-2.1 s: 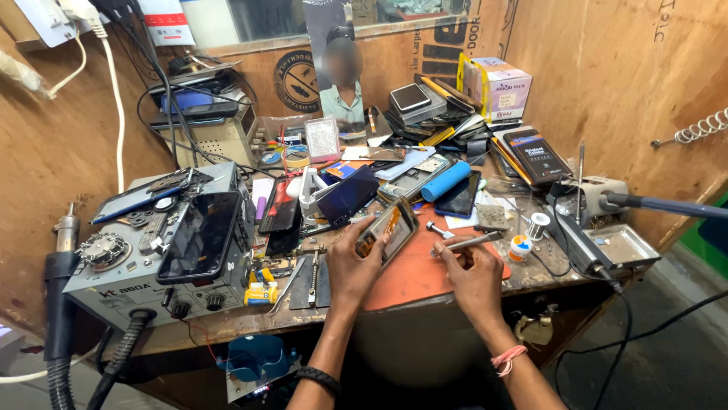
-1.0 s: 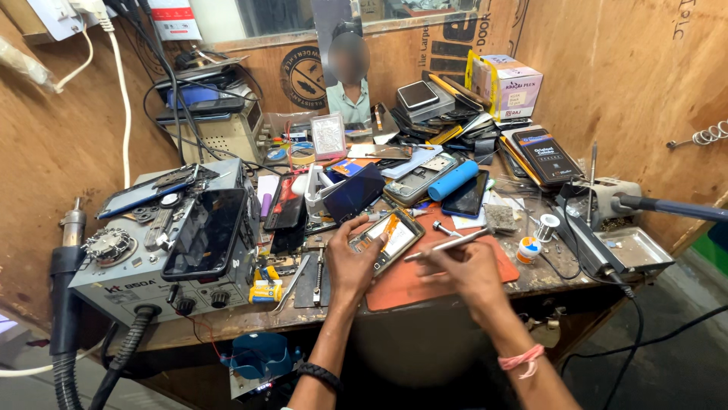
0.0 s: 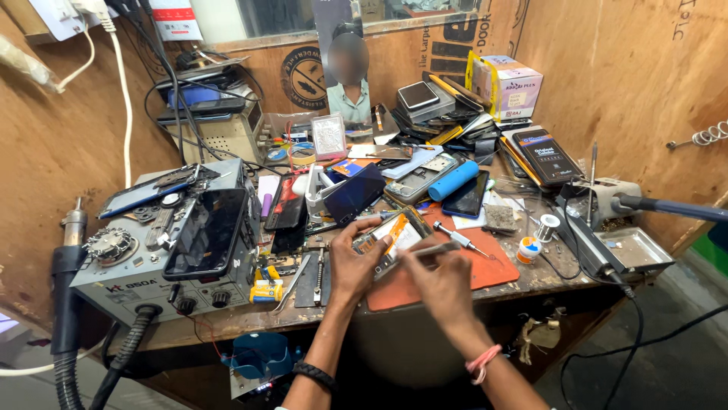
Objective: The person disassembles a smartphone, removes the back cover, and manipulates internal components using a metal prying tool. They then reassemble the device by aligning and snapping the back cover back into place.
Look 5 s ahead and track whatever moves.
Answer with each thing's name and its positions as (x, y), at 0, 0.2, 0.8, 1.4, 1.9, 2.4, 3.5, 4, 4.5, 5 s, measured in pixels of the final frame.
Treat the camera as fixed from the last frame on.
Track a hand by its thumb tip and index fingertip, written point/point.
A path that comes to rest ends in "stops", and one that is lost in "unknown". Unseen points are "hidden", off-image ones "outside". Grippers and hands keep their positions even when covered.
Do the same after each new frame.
black smartphone with open back: (391, 240) (393, 240) (390, 239) (396, 242) (392, 241) (412, 251) (410, 247) (413, 242) (444, 225) (411, 241)
thick silver screwdriver: (430, 251) (456, 235) (461, 231) (478, 221) (447, 234) hidden hidden hidden hidden (438, 217)
left hand: (387, 238)/(377, 222) (387, 238)/(378, 222) (386, 236)/(377, 220) (351, 219)/(379, 221) (341, 217)/(376, 222) (359, 227)/(376, 219) (345, 278)/(312, 261) (314, 293)/(291, 268) (413, 233)/(410, 212) (370, 224)/(368, 211)
right hand: (402, 251)/(409, 255) (424, 231)/(430, 239) (428, 228)/(435, 236) (466, 207)/(459, 232) (453, 245)/(456, 215) (429, 267)/(429, 229) (403, 271)/(435, 224) (409, 260)/(435, 228) (436, 241)/(437, 238) (419, 262)/(423, 225)

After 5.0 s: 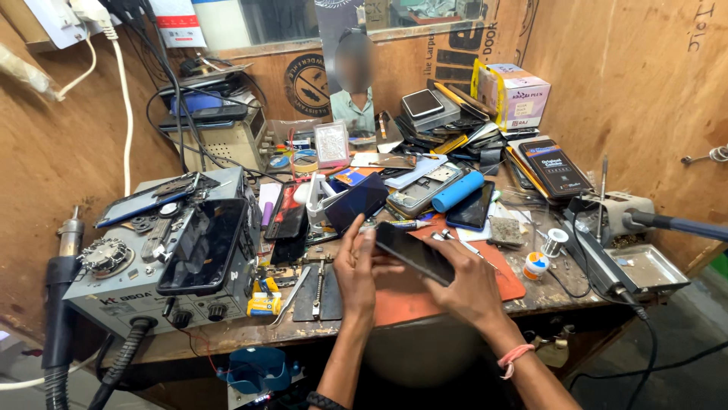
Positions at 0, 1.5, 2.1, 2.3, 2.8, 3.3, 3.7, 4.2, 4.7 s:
black smartphone with open back: (414, 253) (403, 249) (459, 216) (454, 218) (453, 228) (418, 267) (406, 271) stops
glossy dark blue phone panel: (355, 203) (355, 203) (355, 203) (355, 203) (359, 193) (361, 192) (356, 196) (354, 171) (352, 158)
left hand: (373, 235)/(370, 221) (374, 245)/(372, 230) (407, 268)/(417, 268) (411, 267)/(420, 268) (378, 228)/(379, 218) (338, 192)/(341, 180) (326, 188)/(314, 183) (343, 182)/(332, 176) (339, 186)/(341, 161)
right hand: (422, 275)/(427, 237) (425, 263)/(421, 248) (477, 233)/(483, 218) (472, 234)/(476, 221) (472, 235)/(476, 231) (435, 275)/(435, 267) (426, 292)/(425, 274) (413, 286)/(419, 275) (411, 283)/(418, 274)

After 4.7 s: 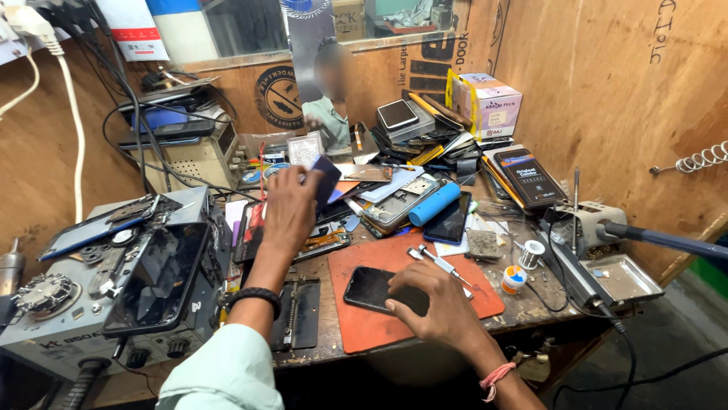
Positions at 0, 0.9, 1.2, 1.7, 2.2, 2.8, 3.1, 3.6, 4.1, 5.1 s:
black smartphone with open back: (384, 292) (385, 291) (386, 293) (388, 293) (391, 294) (402, 297) (395, 295) (419, 292) (365, 283) (365, 284)
glossy dark blue phone panel: (322, 180) (322, 177) (333, 206) stops
grey stripped phone frame: (400, 203) (400, 203) (414, 201) (417, 171) (429, 185) (392, 196) stops
light blue cylinder: (435, 204) (435, 204) (435, 204) (435, 204) (435, 204) (445, 184) (438, 189) (428, 197) stops
blue-edged phone with black screen: (449, 220) (449, 220) (449, 220) (449, 220) (449, 220) (465, 189) (456, 176) (463, 185) (470, 194) (467, 196)
pale blue flat cover strip: (391, 186) (391, 186) (391, 186) (406, 168) (399, 172) (392, 176) stops
white paper with blue lettering: (450, 247) (450, 247) (450, 247) (450, 247) (450, 247) (467, 223) (458, 200) (483, 232) hidden hidden
left hand: (317, 202)/(318, 177) (312, 221)/(311, 216) (392, 233)/(404, 195) (391, 194)/(409, 168) (416, 209)/(428, 180) (455, 212)/(452, 200) (449, 194)/(437, 186) (473, 256)/(492, 226) (498, 246)/(492, 221) (478, 249)/(492, 224)
right hand: (391, 305)/(398, 295) (393, 299)/(401, 291) (407, 281)/(413, 281) (408, 279)/(418, 279) (409, 280)/(417, 279) (407, 280)/(417, 279) (408, 280)/(418, 279) (407, 291)/(418, 274) (402, 295)/(423, 279) (400, 292)/(419, 277)

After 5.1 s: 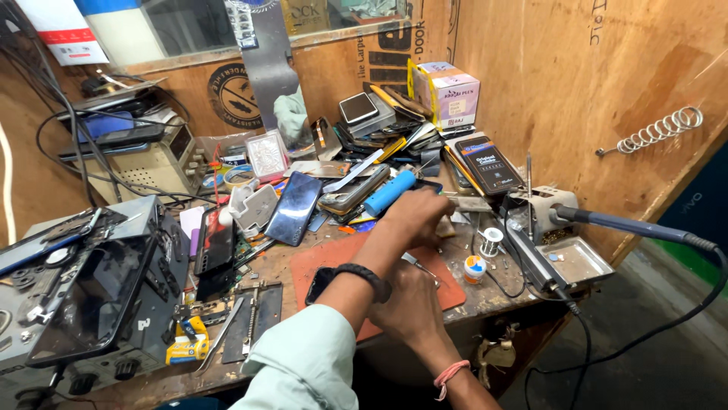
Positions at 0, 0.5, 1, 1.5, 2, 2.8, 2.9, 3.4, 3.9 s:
black smartphone with open back: (324, 285) (360, 287) (361, 280) (355, 270) (358, 268) (349, 277) (350, 276) (374, 272) (361, 276)
curved metal tweezers: (223, 331) (223, 331) (223, 331) (223, 331) (223, 331) (308, 290) (319, 285) (378, 256) (407, 252)
blue-edged phone with black screen: (428, 188) (408, 205) stops
left hand: (440, 240)/(452, 215) (350, 237)/(356, 223) (362, 291)/(352, 262) (335, 271)/(334, 259) (331, 277)/(335, 268) (234, 294)/(234, 292) (233, 287)/(229, 290) (375, 246)/(373, 240) (337, 291)/(343, 252)
right hand: (359, 291)/(378, 274) (415, 247)/(411, 239) (363, 290)/(361, 261) (368, 277)/(368, 260) (376, 279)/(370, 261) (372, 292)/(362, 278) (372, 292)/(362, 278) (359, 287)/(359, 262) (384, 258)/(379, 248)

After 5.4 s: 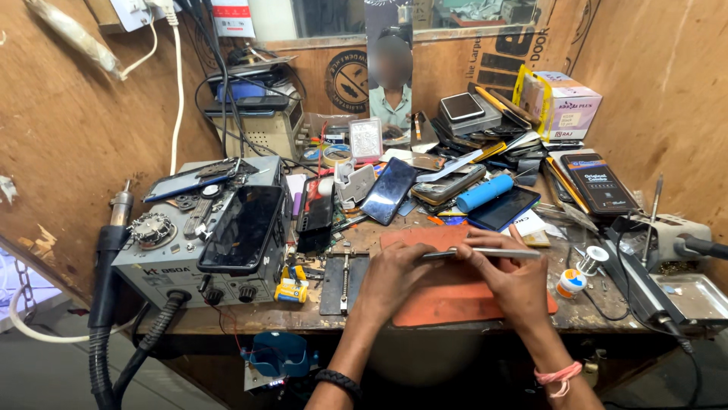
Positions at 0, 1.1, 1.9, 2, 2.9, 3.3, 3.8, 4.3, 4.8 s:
curved metal tweezers: (496, 252) (483, 251) (480, 256) (479, 256) (478, 255) (482, 260) (513, 242) (500, 252) (497, 260)
right hand: (466, 251)/(467, 242) (456, 255)/(457, 246) (446, 259)/(450, 252) (445, 259)/(450, 253) (445, 258)/(449, 255) (449, 259)/(453, 253) (493, 239)/(488, 236) (493, 245)/(484, 244) (489, 252)/(476, 250)

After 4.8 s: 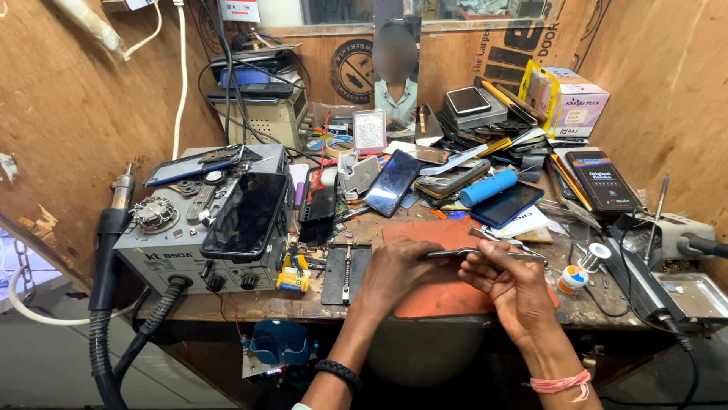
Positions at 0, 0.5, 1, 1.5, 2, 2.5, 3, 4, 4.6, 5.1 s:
black smartphone with open back: (450, 253) (452, 255) (457, 260) (464, 262) (466, 259) (467, 258) (466, 259) (465, 259) (501, 264) (470, 262)
curved metal tweezers: (504, 254) (500, 264) (493, 267) (489, 280) (491, 281) (488, 280) (487, 281) (478, 276) (458, 245) hidden
left hand: (442, 263)/(439, 249) (439, 264)/(439, 249) (422, 266)/(437, 248) (429, 270)/(436, 250) (427, 273)/(438, 252) (428, 271)/(438, 252) (430, 272)/(438, 252) (431, 271)/(439, 251) (430, 276)/(432, 260) (423, 281)/(437, 250)
right hand: (494, 246)/(482, 244) (476, 258)/(474, 252) (472, 262)/(469, 257) (458, 280)/(460, 273) (467, 277)/(463, 269) (466, 274)/(461, 268) (465, 275)/(460, 269) (457, 271)/(453, 275) (427, 247)/(432, 240) (347, 273)/(333, 259)

